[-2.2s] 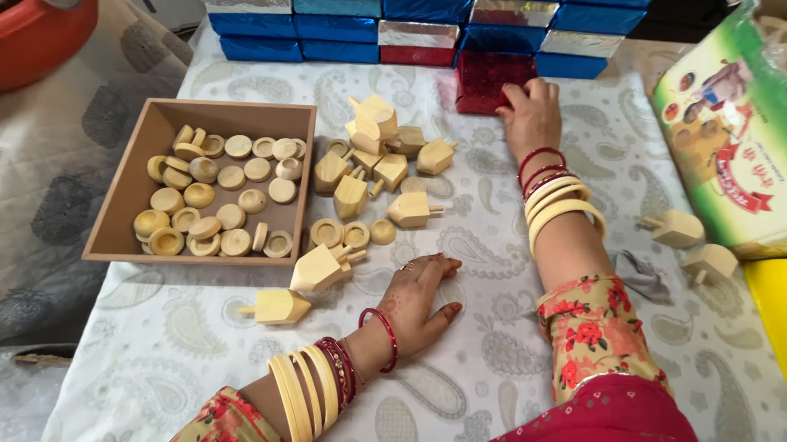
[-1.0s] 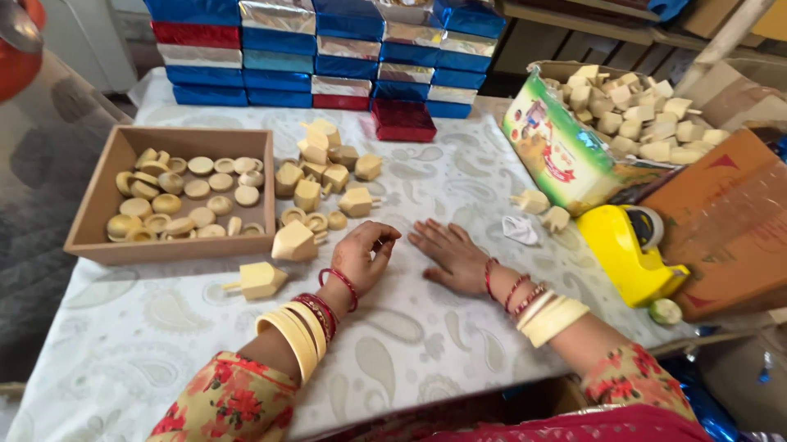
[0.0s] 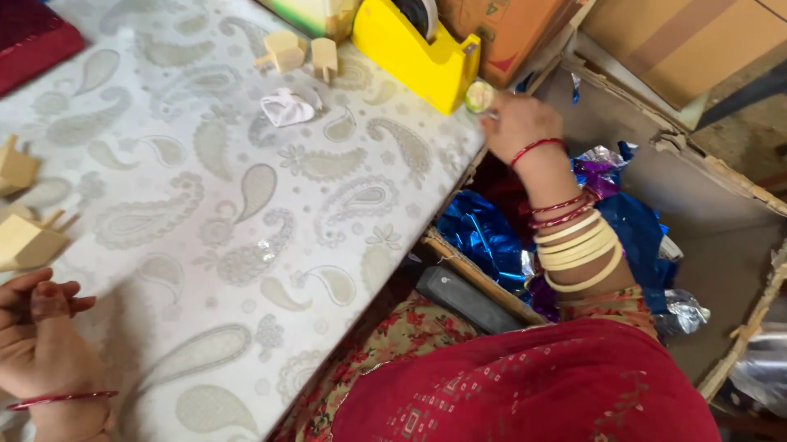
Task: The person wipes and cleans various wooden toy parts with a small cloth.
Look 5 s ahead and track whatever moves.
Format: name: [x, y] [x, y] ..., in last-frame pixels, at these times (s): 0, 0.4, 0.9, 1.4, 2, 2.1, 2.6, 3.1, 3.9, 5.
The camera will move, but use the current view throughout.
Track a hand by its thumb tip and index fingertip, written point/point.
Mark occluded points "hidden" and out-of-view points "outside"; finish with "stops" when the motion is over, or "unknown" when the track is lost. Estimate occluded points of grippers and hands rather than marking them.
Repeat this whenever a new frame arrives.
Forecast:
small white cloth: [289, 107] [289, 107] [289, 107] [275, 74] [207, 158] [163, 260] [156, 256] [143, 262] [121, 273] [165, 251]
wooden spinning top: [283, 50] [283, 50] [283, 50] [283, 80] [208, 151] [163, 242] [164, 256] hidden hidden [189, 241]
left hand: [46, 285]/[48, 279] [89, 276]/[90, 271] [96, 303]/[93, 295] [131, 308]/[127, 302] [145, 294]/[131, 282] [145, 293]/[123, 276] [148, 284]/[139, 285] [163, 281]/[145, 277] [149, 299]/[152, 291] [148, 297]/[152, 284]
right hand: [481, 118]/[493, 114] [490, 103]/[494, 100] [283, 120]/[257, 110] [283, 79]/[260, 68] [205, 166]/[176, 146] [164, 261]/[122, 258] [179, 252]/[105, 250] [173, 277]/[94, 262] [158, 268]/[113, 283] [175, 248]/[176, 244]

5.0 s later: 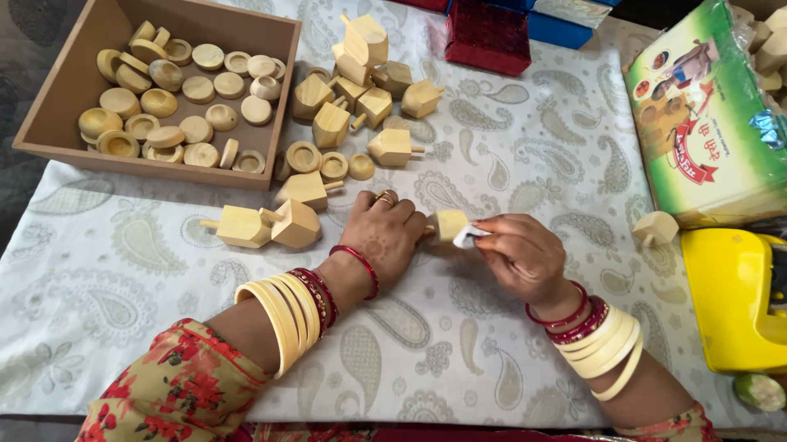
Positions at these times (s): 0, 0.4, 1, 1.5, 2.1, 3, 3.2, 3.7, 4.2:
small white cloth: [470, 235] [452, 232] [443, 230] [438, 237] [467, 220] [447, 237] [467, 228] [482, 234] [438, 231]
wooden spinning top: [450, 225] [441, 223] hidden hidden [444, 215] [447, 234] [447, 238] [416, 213] [409, 219]
left hand: [417, 239]/[422, 232] [417, 238]/[413, 232] [416, 243]/[417, 245] [416, 237]/[412, 229] [419, 232]/[413, 243] [423, 247]/[421, 234] [444, 263]/[432, 200] [420, 233]/[410, 191] [417, 238]/[406, 203]
right hand: [477, 240]/[486, 242] [474, 246]/[455, 241] [451, 249]/[442, 235] [448, 258]/[436, 241] [467, 238]/[462, 216] [437, 255]/[439, 219] [451, 257]/[456, 225] [460, 233]/[484, 231] [455, 245]/[439, 234]

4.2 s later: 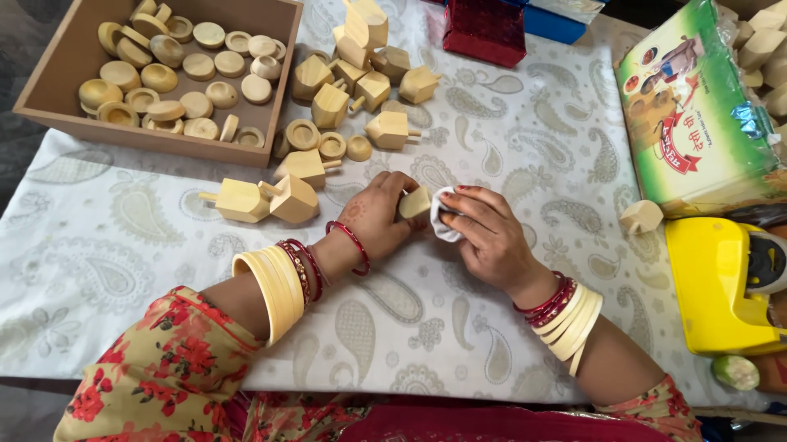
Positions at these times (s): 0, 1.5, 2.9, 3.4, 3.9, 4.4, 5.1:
small white cloth: [444, 215] [456, 227] [448, 236] [446, 241] [448, 234] [464, 251] [439, 214]
wooden spinning top: [414, 204] [429, 220] [432, 232] [435, 232] [426, 235] [438, 233] [420, 206]
left hand: [423, 222]/[412, 189] [435, 240]/[433, 202] [431, 254]/[444, 215] [437, 260]/[447, 210] [435, 256]/[442, 216] [439, 253]/[459, 205] [417, 218]/[426, 183]
right hand: [460, 228]/[445, 217] [460, 225]/[459, 216] [446, 244]/[453, 247] [449, 255]/[454, 253] [451, 245]/[449, 242] [460, 229]/[460, 234] [455, 224]/[446, 216]

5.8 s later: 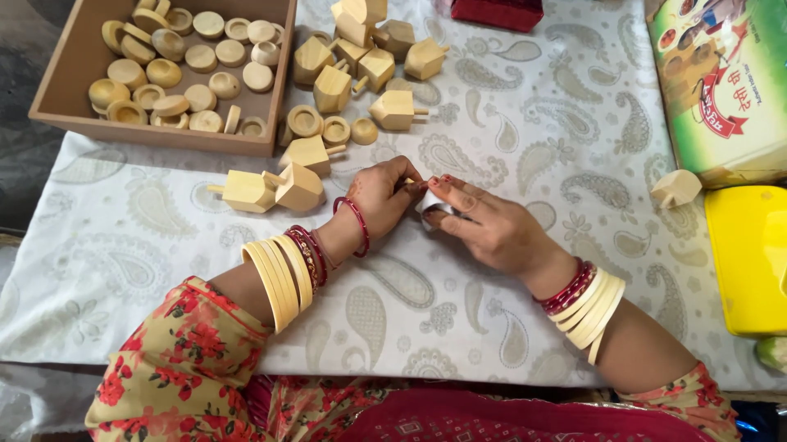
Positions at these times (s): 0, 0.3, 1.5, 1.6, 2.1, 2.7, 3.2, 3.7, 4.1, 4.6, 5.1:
small white cloth: [433, 206] [468, 201] [437, 205] [441, 202] [428, 208] [482, 186] [440, 206] [437, 204] [475, 190] [444, 209] [460, 212]
wooden spinning top: [421, 196] [434, 197] [423, 206] [424, 207] [431, 205] [440, 203] [436, 214] [431, 207] [441, 197] [429, 205] [437, 202]
left hand: [422, 185]/[413, 182] [424, 183]/[408, 186] [418, 188]/[408, 193] [421, 190]/[411, 191] [417, 195]/[413, 196] [423, 190]/[412, 200] [419, 214]/[416, 205] [414, 213]/[412, 204] [407, 203]/[413, 192] [410, 211]/[409, 205] [417, 192]/[414, 201]
right hand: [449, 220]/[432, 214] [487, 203]/[468, 201] [461, 216]/[423, 219] [465, 216]/[435, 217] [442, 225]/[421, 219] [482, 192]/[483, 164] [458, 208]/[436, 193] [457, 212]/[429, 191] [482, 189]/[475, 178] [462, 211]/[440, 198] [463, 214]/[450, 194]

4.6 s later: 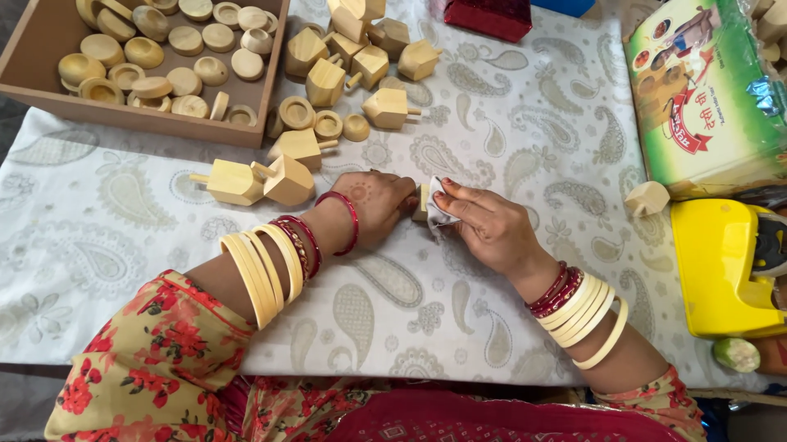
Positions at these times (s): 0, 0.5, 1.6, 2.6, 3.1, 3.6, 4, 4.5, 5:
small white cloth: [440, 206] [456, 210] [460, 208] [435, 206] [433, 205] [453, 212] [433, 210] [483, 182] [469, 199]
wooden spinning top: [423, 203] [430, 200] [433, 210] [424, 211] [431, 220] [436, 200] [422, 211] [435, 205] [435, 203]
left hand: [405, 207]/[403, 202] [412, 189]/[407, 199] [412, 210]/[414, 204] [409, 206]/[409, 206] [422, 197]/[407, 203] [415, 209]/[414, 200] [407, 209]/[414, 204] stops
right hand: [457, 210]/[437, 195] [458, 213]/[448, 191] [463, 201]/[460, 180] [434, 233]/[444, 223] [451, 212]/[435, 201] [471, 210]/[451, 207] [452, 221]/[422, 222] [481, 197]/[470, 177] [469, 204]/[451, 183]

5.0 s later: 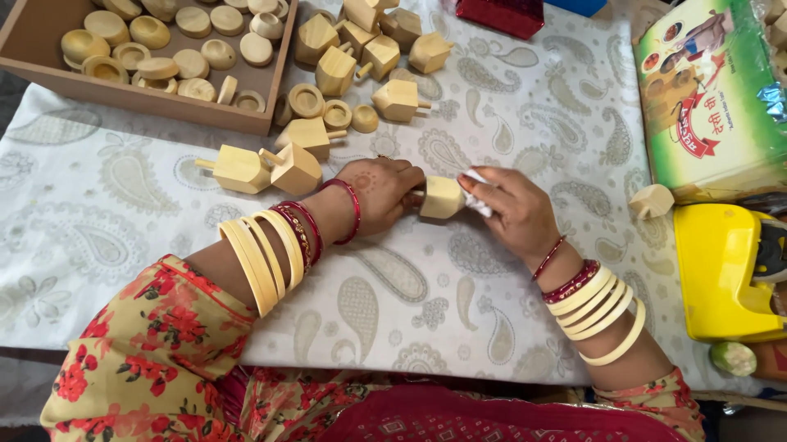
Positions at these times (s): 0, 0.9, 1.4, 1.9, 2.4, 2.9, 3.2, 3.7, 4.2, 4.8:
small white cloth: [476, 194] [478, 201] [461, 217] [489, 197] [469, 219] [474, 206] [464, 215] [481, 205] [474, 192] [478, 198]
wooden spinning top: [441, 198] [440, 196] [438, 198] [442, 200] [445, 200] [448, 213] [444, 210] [451, 208] stops
left hand: [412, 199]/[417, 188] [409, 199]/[412, 195] [423, 202]/[411, 200] [425, 187]/[412, 194] [431, 212]/[425, 201] [441, 225]/[425, 219] [437, 230]/[421, 227] [435, 226]/[420, 223] [435, 223]/[424, 220] [441, 227]/[424, 217]
right hand: [476, 200]/[460, 177] [468, 201]/[463, 183] [465, 208]/[446, 190] [467, 200]/[480, 169] [456, 213]/[457, 202] [461, 203]/[466, 189] [459, 211]/[456, 197] [466, 199]/[471, 193] [462, 191]/[467, 181] [469, 197]/[471, 184]

